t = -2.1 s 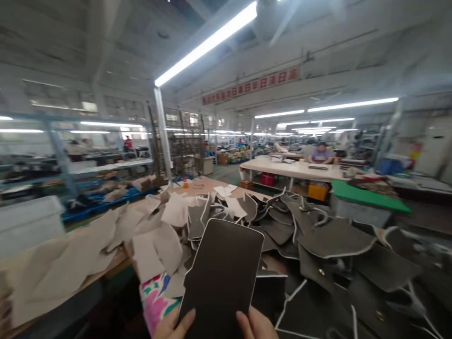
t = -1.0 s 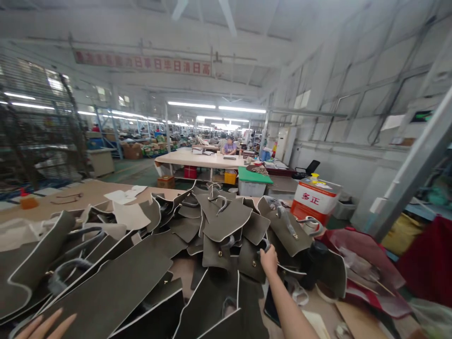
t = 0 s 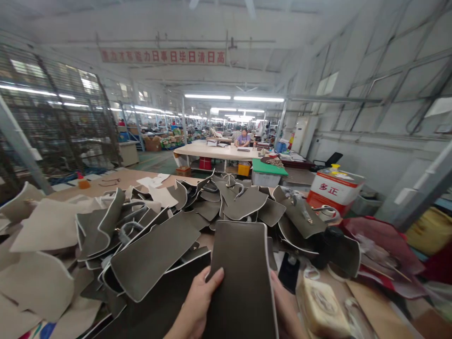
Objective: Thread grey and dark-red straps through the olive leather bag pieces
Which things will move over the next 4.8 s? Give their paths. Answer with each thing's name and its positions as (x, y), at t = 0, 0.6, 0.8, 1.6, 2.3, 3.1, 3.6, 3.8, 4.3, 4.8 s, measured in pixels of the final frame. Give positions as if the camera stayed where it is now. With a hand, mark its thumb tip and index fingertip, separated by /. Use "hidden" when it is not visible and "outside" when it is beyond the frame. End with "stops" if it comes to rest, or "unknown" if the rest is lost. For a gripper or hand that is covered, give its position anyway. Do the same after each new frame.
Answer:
olive leather bag piece with white edging: (240, 281) (226, 295) (224, 295) (223, 298) (227, 295) (159, 222) (147, 223) (141, 223) (130, 223) (130, 223)
olive leather bag piece with white edging: hidden hidden hidden hidden hidden hidden (290, 227) (289, 225) (283, 224) (220, 277)
left hand: (225, 269)/(228, 264) (213, 273)/(216, 268) (213, 272)/(213, 264) (209, 280)/(204, 256) (212, 272)/(212, 256) (138, 196)/(138, 186) unknown

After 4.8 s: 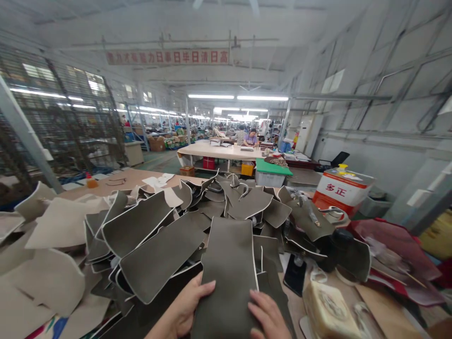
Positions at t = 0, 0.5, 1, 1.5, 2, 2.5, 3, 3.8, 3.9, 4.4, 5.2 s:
olive leather bag piece with white edging: (227, 278) (233, 295) (222, 322) (221, 320) (212, 333) outside (217, 335) outside outside outside (244, 332)
left hand: (218, 283)/(222, 267) (216, 304)/(216, 282) (233, 274)/(238, 269) (239, 274)/(232, 278) (232, 293)/(229, 290) (224, 310)/(225, 309) (222, 300)/(228, 286) (242, 308)/(244, 310) (242, 305)/(246, 305) outside (237, 306)/(238, 309)
right hand: (259, 313)/(254, 296) (261, 273)/(261, 283) (243, 284)/(249, 296) (241, 280)/(248, 291) (233, 288)/(236, 298) (224, 300)/(227, 309) (240, 284)/(245, 293) (244, 280)/(242, 289) (246, 288)/(247, 302) (254, 297)/(259, 303) (279, 305)/(272, 297)

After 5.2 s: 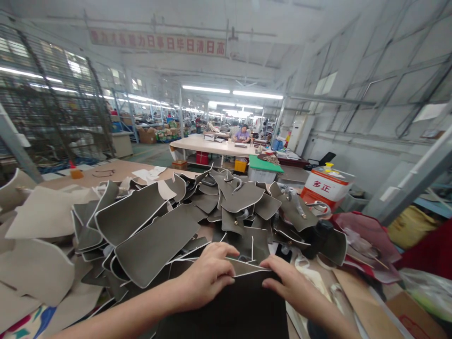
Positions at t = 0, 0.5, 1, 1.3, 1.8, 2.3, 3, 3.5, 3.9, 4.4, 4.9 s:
olive leather bag piece with white edging: (237, 303) (234, 303) (237, 307) (233, 305) (225, 309) (224, 303) (218, 294) (195, 290) (194, 290) (196, 294) (189, 284)
left hand: (231, 281)/(232, 284) (224, 278)/(224, 281) (229, 284)/(230, 287) (228, 275)/(226, 279) (231, 276)/(227, 279) (216, 271)/(218, 273) (202, 268)/(215, 249) (202, 240)/(198, 253) (208, 244)/(201, 258) (213, 246)/(204, 261) (203, 239)/(200, 253)
right hand: (268, 281)/(262, 275) (264, 278)/(262, 280) (269, 279)/(262, 274) (267, 275)/(261, 278) (251, 278)/(251, 283) (251, 273)/(256, 280) (251, 268)/(254, 277) (230, 273)/(231, 279) (225, 271)/(229, 284) (222, 270)/(227, 284) (224, 268)/(225, 277)

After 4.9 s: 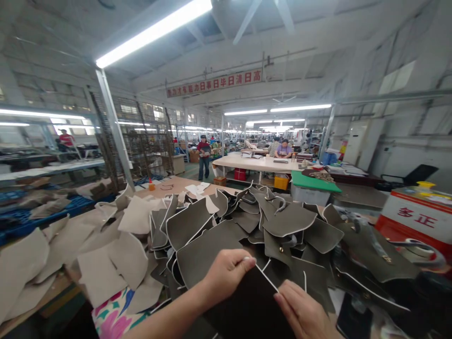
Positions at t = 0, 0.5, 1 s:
olive leather bag piece with white edging: (244, 306) (237, 295) (237, 289)
left hand: (256, 260)/(252, 275) (223, 235)/(221, 245) (210, 233)/(212, 238)
right hand: (279, 300)/(280, 313) (288, 292)/(288, 304) (289, 291)/(284, 297)

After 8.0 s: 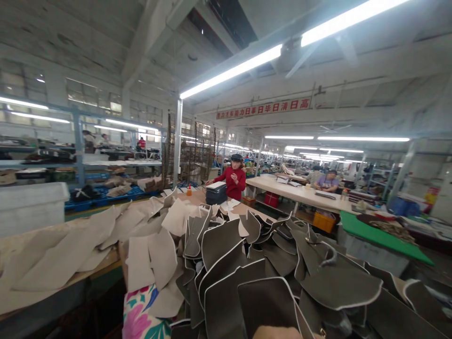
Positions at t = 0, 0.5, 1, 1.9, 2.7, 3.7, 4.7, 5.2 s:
olive leather bag piece with white edging: hidden (271, 329) outside outside outside outside outside outside

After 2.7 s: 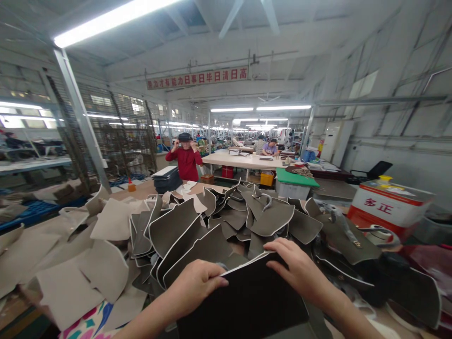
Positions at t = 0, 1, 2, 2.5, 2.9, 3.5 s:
olive leather bag piece with white edging: (247, 301) (242, 308) (229, 287) (228, 293) (227, 298) (229, 300)
left hand: (227, 281)/(224, 290) (236, 282)/(233, 280) (230, 300)/(226, 296) (224, 304)/(218, 305) (211, 286)/(208, 290) (206, 264)/(208, 272)
right hand: (271, 260)/(265, 249) (259, 267)/(260, 278) unknown

